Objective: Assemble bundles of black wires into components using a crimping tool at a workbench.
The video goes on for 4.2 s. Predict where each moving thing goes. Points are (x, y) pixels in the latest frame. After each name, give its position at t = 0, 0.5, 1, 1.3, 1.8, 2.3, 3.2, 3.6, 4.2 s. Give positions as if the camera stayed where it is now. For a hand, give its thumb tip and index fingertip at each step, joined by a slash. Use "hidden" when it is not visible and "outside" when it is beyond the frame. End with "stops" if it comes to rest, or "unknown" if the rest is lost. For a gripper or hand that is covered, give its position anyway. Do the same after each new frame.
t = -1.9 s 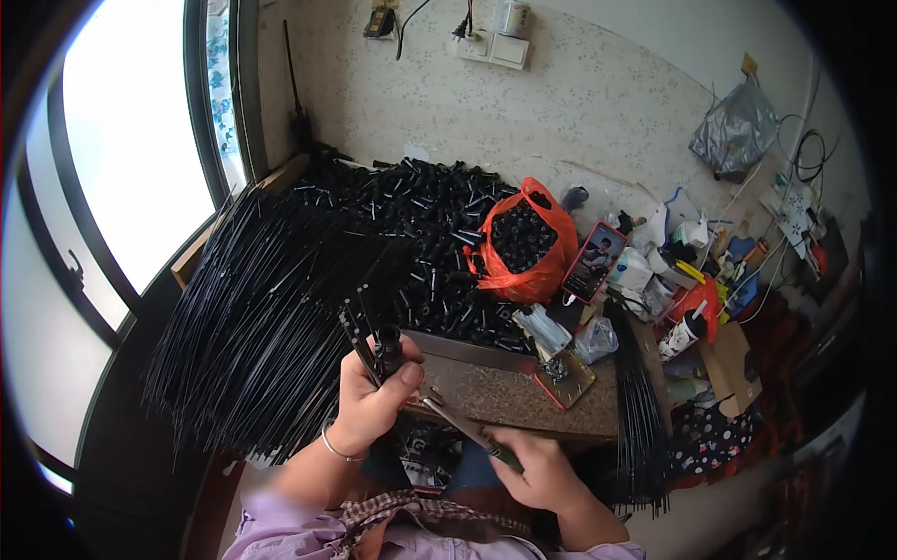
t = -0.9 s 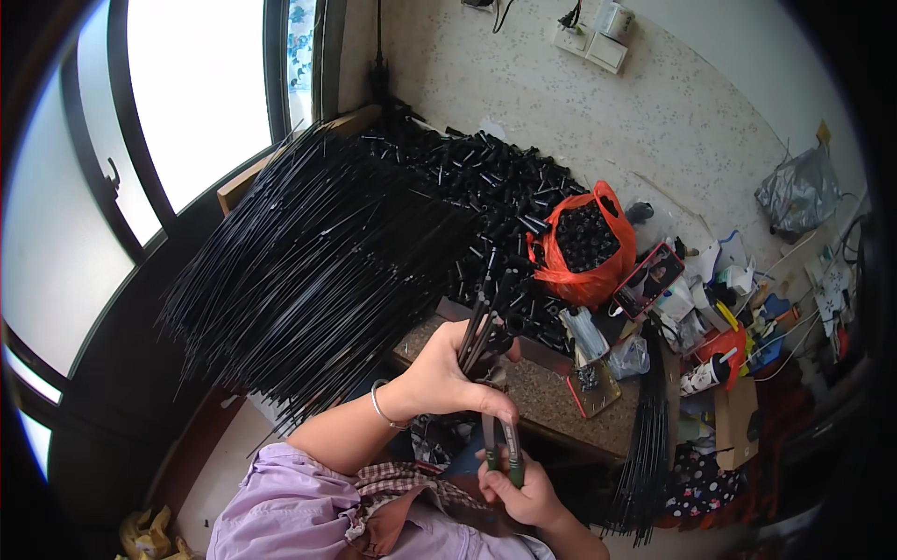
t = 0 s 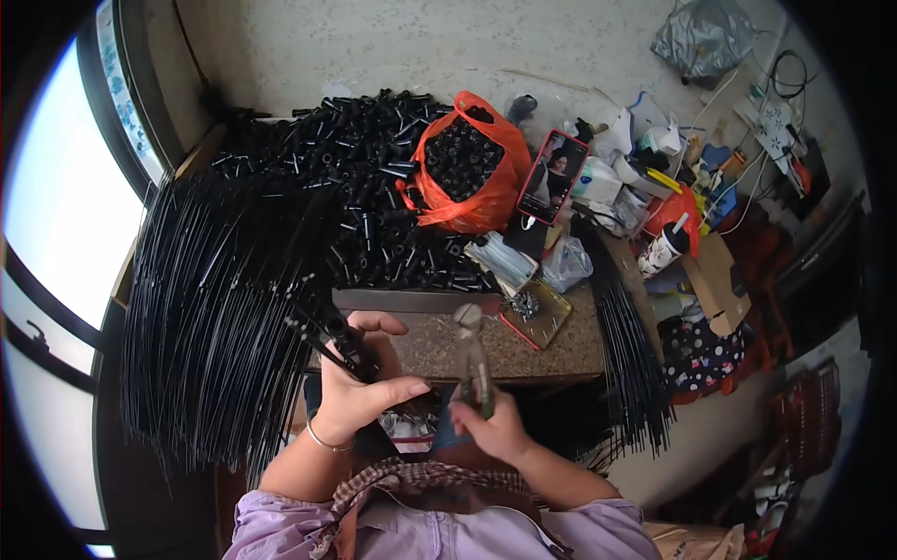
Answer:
green-handled crimping pliers: (474, 361) (494, 301) (582, 260) (581, 327) (611, 360) (556, 347) (438, 427) (457, 432) (441, 428)
bundle of black ribs with plastic runner: (345, 350) (367, 347) (418, 370) (469, 369) (471, 439) (432, 385) (352, 352) (376, 364) (346, 373)
left hand: (428, 385)/(398, 331) (436, 382)/(410, 328) (459, 406)/(449, 364) (513, 413)/(475, 317) (503, 474)/(486, 371) (484, 426)/(452, 349) (402, 412)/(389, 331) (422, 391)/(398, 372) (419, 396)/(381, 373)
right hand: (459, 403)/(460, 400) (526, 320)/(528, 308) (540, 299)/(552, 297) (497, 362)/(517, 352) (500, 380)/(526, 361) (456, 405)/(474, 379) (458, 460)/(444, 443) (479, 463)/(459, 431) (450, 451)/(445, 424)

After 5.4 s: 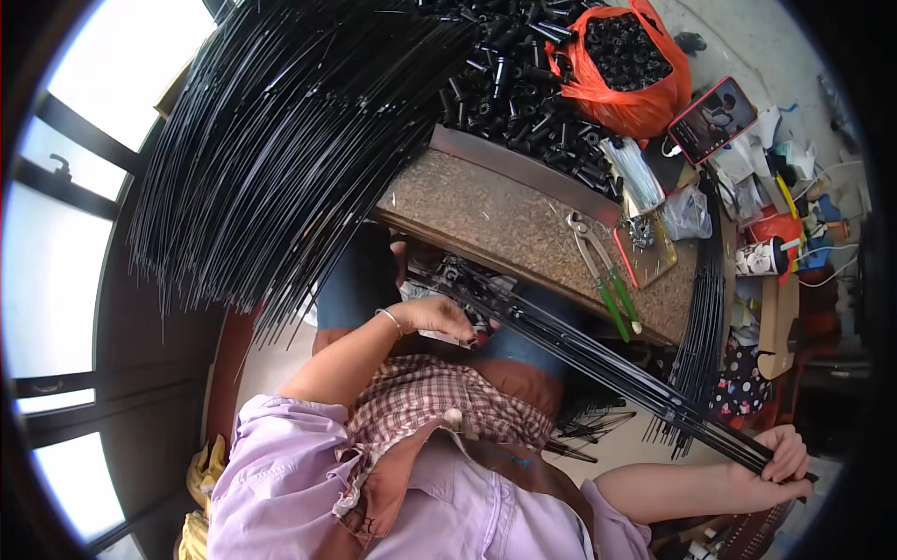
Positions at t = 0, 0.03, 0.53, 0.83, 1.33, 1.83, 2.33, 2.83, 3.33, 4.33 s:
bundle of black ribs with plastic runner: (610, 371) (609, 370) (643, 359) (635, 366) (629, 380) (620, 373) (551, 342) (542, 311) (561, 363) (497, 414)
left hand: (462, 335)/(466, 333) (454, 343)/(451, 333) (458, 317)/(459, 311) (460, 325)/(462, 317) (455, 351)/(460, 345) (456, 319)/(449, 301) (505, 374)/(499, 373) (545, 277)/(563, 287) (529, 331)/(540, 325) (461, 305)/(474, 292)
right hand: (809, 492)/(789, 481) (811, 488)/(790, 479) (847, 323)/(820, 320) (842, 350)/(813, 344) (835, 377)/(810, 375) (813, 414)/(779, 393) (667, 345)/(634, 298) (616, 282)/(623, 255) (652, 381)/(637, 346) (587, 558)/(561, 548)

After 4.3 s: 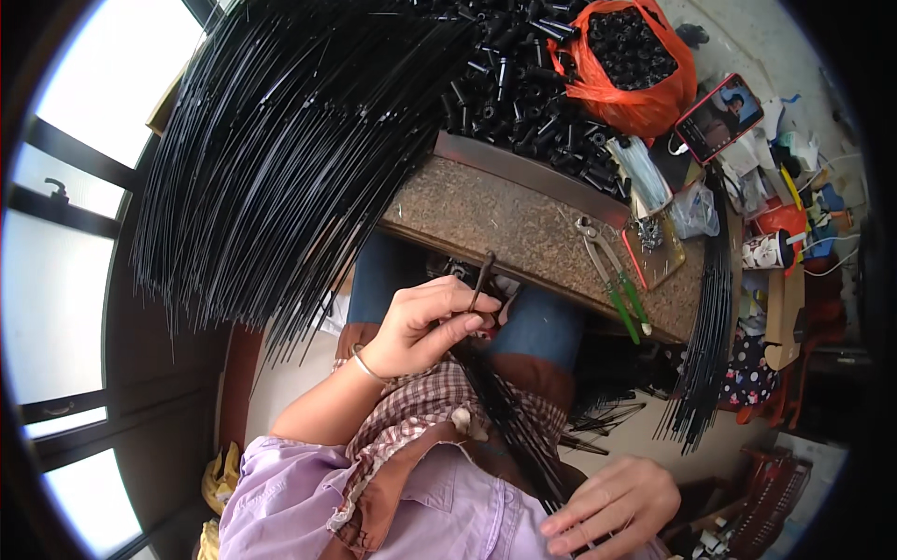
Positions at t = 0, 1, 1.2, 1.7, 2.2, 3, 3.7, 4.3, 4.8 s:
bundle of black ribs with plastic runner: (516, 427) (576, 342) (575, 347) (596, 260) (595, 256) (519, 328) (544, 355) (542, 343) (555, 323)
small black plastic notched cap: hidden hidden hidden hidden hidden (583, 266) (598, 323) (618, 280) (583, 295)
left hand: (477, 318)/(490, 305) (564, 289)/(574, 269) (559, 289)/(571, 274) (592, 184)/(589, 188) (604, 66)/(602, 60) (563, 251)/(584, 238) (577, 322)/(595, 314) (589, 294)/(592, 273) (600, 325)/(594, 278)
right hand: outside/(578, 553) (638, 340)/(628, 287) (632, 337)/(623, 287) (648, 232)/(640, 214) (650, 212)/(646, 198) (596, 290)/(601, 260) (603, 330)/(604, 286) (615, 296)/(621, 260) (595, 313)/(606, 291)

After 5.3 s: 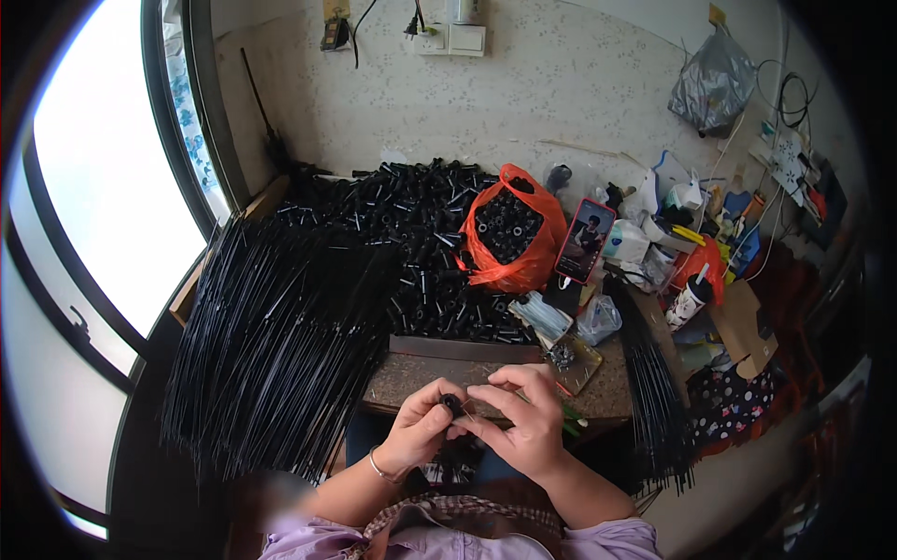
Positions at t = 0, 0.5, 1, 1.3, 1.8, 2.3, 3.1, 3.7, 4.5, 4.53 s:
green-handled crimping pliers: (561, 412) (532, 386) (497, 395) (488, 401) (480, 398) (495, 407) (489, 443) (491, 402) (578, 318) (584, 318)
bundle of black ribs with plastic runner: (448, 427) (414, 408) (412, 377) (407, 385) (393, 380) (408, 387) (425, 394) (423, 391) (440, 393) (444, 395)
small black plastic notched cap: (450, 405) (412, 395) (416, 365) (411, 375) (394, 369) (405, 375) (423, 383) (420, 382) (439, 385) (443, 388)
left hand: (437, 407)/(464, 405) (432, 411)/(436, 404) (405, 332)/(445, 331) (399, 347)/(438, 339) (422, 366)/(428, 344) (457, 404)/(435, 356) (471, 406)/(456, 375) (468, 387)/(451, 354) (487, 398)/(474, 367) (490, 402)/(479, 372)
right hand: (468, 414)/(480, 392) (535, 414)/(540, 390) (516, 455)/(522, 436) (525, 440)/(535, 429) (482, 465)/(484, 435) (510, 457)/(513, 434) (495, 471)/(470, 440) (488, 439)/(491, 438) (572, 353)/(582, 344) (574, 352)/(583, 345)

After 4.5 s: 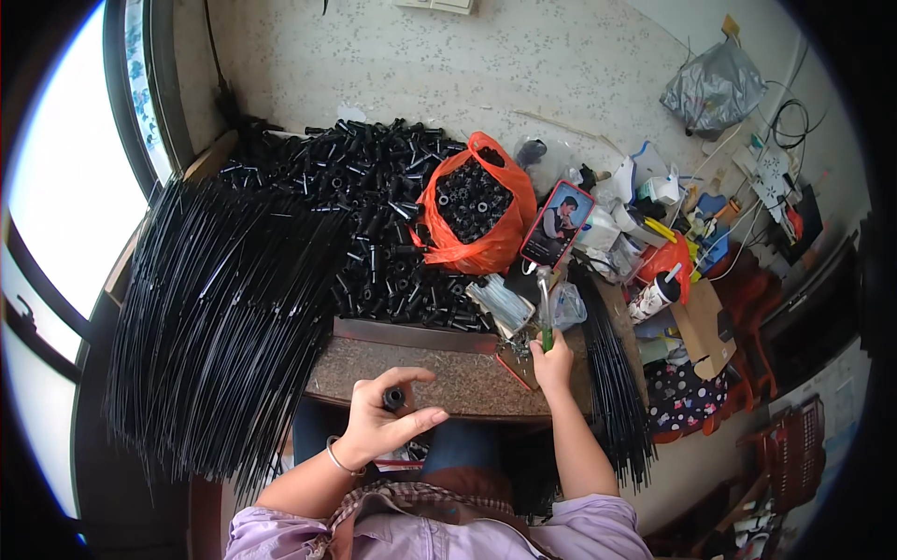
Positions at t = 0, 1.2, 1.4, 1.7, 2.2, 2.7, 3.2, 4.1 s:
green-handled crimping pliers: (545, 308) (555, 395) (570, 439) (494, 395) (448, 460) (445, 448) (455, 380) (473, 383)
bundle of black ribs with plastic runner: (394, 406) (435, 451) (438, 443) (357, 418) (378, 423) (364, 417) (349, 423) (593, 248)
small black plastic notched cap: (392, 398) (434, 439) (437, 431) (355, 406) (375, 411) (361, 406) (347, 414) (552, 105)
left hand: (446, 415)/(433, 379) (490, 468)/(457, 384) (485, 458)/(455, 379) (419, 440)/(408, 359) (426, 423)/(414, 397) (423, 423)/(404, 392) (385, 411)/(395, 390) (365, 399)/(380, 338)
right hand: (532, 344)/(542, 336) (460, 449)/(482, 418) (453, 440)/(482, 418) (476, 457)/(470, 449) (471, 495)/(446, 468) (449, 476)/(443, 442) (469, 410)/(482, 393) (606, 376)/(624, 351)

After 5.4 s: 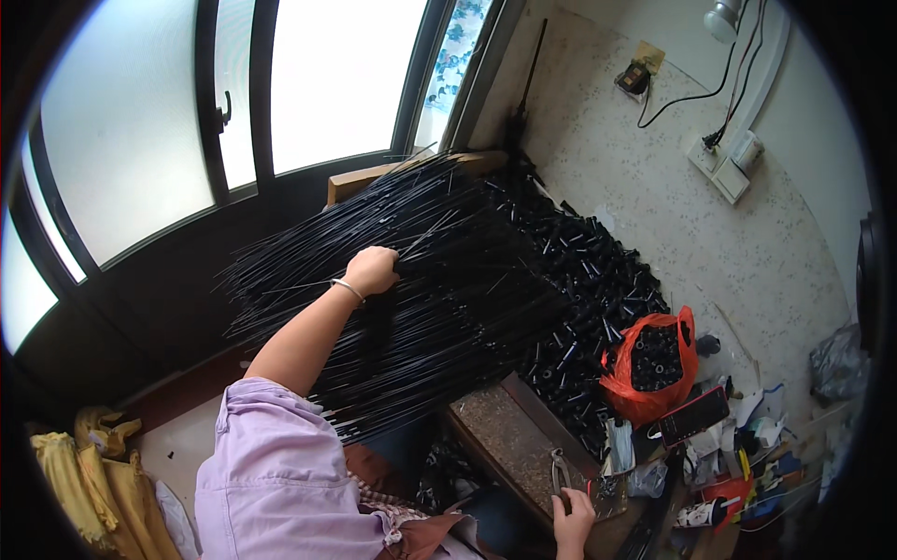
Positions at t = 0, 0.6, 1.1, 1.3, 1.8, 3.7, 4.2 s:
loose bunch of black wire ribs: (399, 255) (585, 182) (652, 347) (643, 376) (619, 389) (544, 482) (552, 451)
left hand: (398, 280)/(389, 266) (588, 212)/(564, 203) (640, 365)/(626, 360) (637, 401)/(629, 392) (507, 345)/(498, 344) (511, 513)/(530, 516) (510, 486)/(543, 438)
right hand: (557, 501)/(566, 493) (565, 505)/(567, 493) (568, 511)/(572, 499) (549, 483)/(584, 461) (574, 471)/(568, 462) (587, 455)/(546, 444) (642, 488)/(575, 471)

